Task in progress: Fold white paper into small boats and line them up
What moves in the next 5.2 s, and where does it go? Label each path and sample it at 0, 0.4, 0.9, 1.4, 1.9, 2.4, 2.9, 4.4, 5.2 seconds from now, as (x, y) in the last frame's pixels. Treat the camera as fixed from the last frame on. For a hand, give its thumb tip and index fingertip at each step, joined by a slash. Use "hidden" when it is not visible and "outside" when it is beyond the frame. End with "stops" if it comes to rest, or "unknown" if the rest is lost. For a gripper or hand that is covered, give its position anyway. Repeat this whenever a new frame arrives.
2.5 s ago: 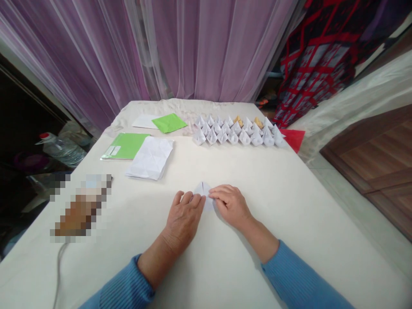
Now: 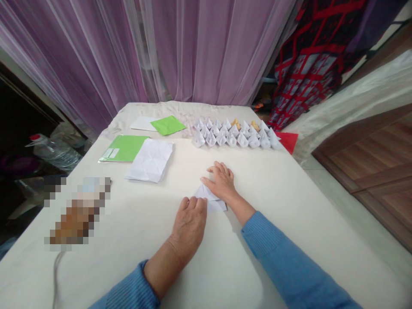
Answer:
folded white paper: (208, 198) (208, 199) (208, 198) (208, 198) (208, 198) (203, 194) (200, 199) stops
left hand: (199, 211)/(205, 205) (199, 210)/(205, 204) (199, 210)/(204, 200) (198, 210)/(204, 201) (200, 209)/(205, 202) (199, 209)/(205, 205) (188, 186)/(199, 185) (183, 189)/(199, 192) (179, 196)/(195, 197)
right hand: (203, 179)/(207, 171) (202, 182)/(207, 171) (209, 188)/(213, 172) (217, 195)/(219, 175) (223, 195)/(210, 191) (210, 199)/(200, 199) stops

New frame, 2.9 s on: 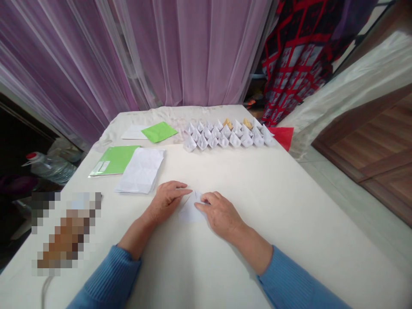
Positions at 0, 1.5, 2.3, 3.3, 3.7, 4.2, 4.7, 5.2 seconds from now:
left hand: (181, 195)/(192, 193) (177, 198)/(193, 199) (173, 205)/(189, 205) (164, 214)/(185, 212) (159, 220)/(182, 216) (196, 230)/(198, 210) (215, 241)/(207, 211) (214, 238)/(206, 211)
right hand: (204, 208)/(194, 209) (205, 208)/(195, 209) (206, 209)/(196, 209) (206, 210)/(195, 208) (208, 211)/(195, 209) (218, 197)/(206, 197) (204, 205)/(196, 201) (203, 198)/(196, 192)

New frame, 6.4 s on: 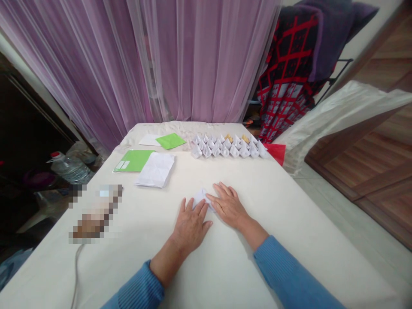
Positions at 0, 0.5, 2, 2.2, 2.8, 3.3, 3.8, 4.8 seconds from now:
left hand: (211, 222)/(208, 204) (198, 213)/(200, 200) (199, 209)/(199, 208) (197, 210)/(197, 208) (197, 209)/(198, 207) (196, 205)/(196, 205) (198, 213)/(203, 203) (195, 202)/(191, 206)
right hand: (212, 201)/(206, 194) (224, 209)/(219, 197) (217, 212)/(211, 206) (218, 211)/(211, 206) (217, 211)/(212, 207) (216, 210)/(211, 203) (217, 206)/(211, 206) (215, 199)/(218, 205)

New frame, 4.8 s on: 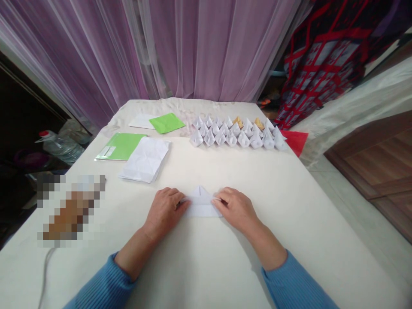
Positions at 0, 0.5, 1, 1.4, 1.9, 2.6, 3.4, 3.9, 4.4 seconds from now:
left hand: (189, 201)/(184, 205) (188, 199)/(180, 206) (187, 200)/(180, 205) (183, 200)/(181, 197) (193, 201)/(185, 201) (195, 200)/(185, 200) (183, 201)/(184, 201) (189, 210)/(200, 205) (178, 212)/(189, 207)
right hand: (214, 199)/(216, 205) (214, 198)/(218, 203) (214, 198)/(220, 204) (217, 200)/(211, 201) (207, 202)/(208, 201) (205, 202)/(207, 199) (221, 202)/(218, 202) stops

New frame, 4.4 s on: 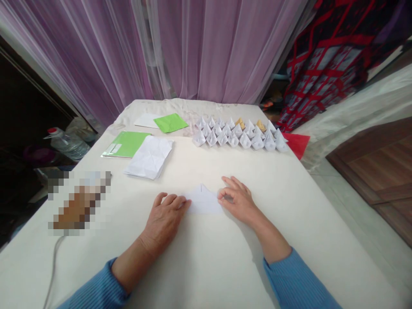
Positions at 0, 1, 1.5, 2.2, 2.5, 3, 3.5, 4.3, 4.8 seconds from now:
folded white paper: (203, 201) (205, 200) (204, 197) (211, 195) (204, 197) (204, 196) (205, 197) (207, 198) (209, 198)
left hand: (179, 208)/(190, 204) (204, 195)/(197, 183) (203, 194)/(201, 181) (205, 193)/(209, 194) (198, 216)/(206, 212) (199, 222)/(206, 215) (198, 222)/(206, 218) (200, 225)/(209, 217) (208, 211)/(205, 213)
right hand: (222, 201)/(218, 200) (227, 194)/(221, 194) (226, 196)/(221, 188) (220, 201)/(215, 199) (214, 213)/(213, 215) (216, 209)/(216, 214) (217, 210)/(217, 214) (216, 209)/(221, 191) (230, 211)/(224, 204)

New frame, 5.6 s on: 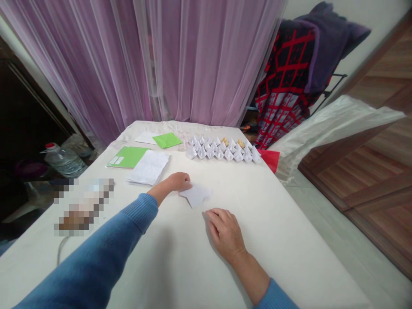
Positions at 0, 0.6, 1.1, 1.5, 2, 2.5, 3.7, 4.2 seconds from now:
left hand: (189, 186)/(189, 186) (181, 204)/(182, 194) (187, 210)/(186, 212) (187, 207)/(184, 210) (188, 209)/(185, 210) (185, 208)/(184, 206) (189, 205)/(183, 200) (188, 206)/(183, 196)
right hand: (212, 222)/(205, 213) (195, 207)/(193, 208) (194, 209)/(192, 211) (195, 206)/(195, 209) (194, 207)/(195, 208) (196, 204)/(195, 207) (202, 193)/(193, 187) (203, 192)/(199, 191)

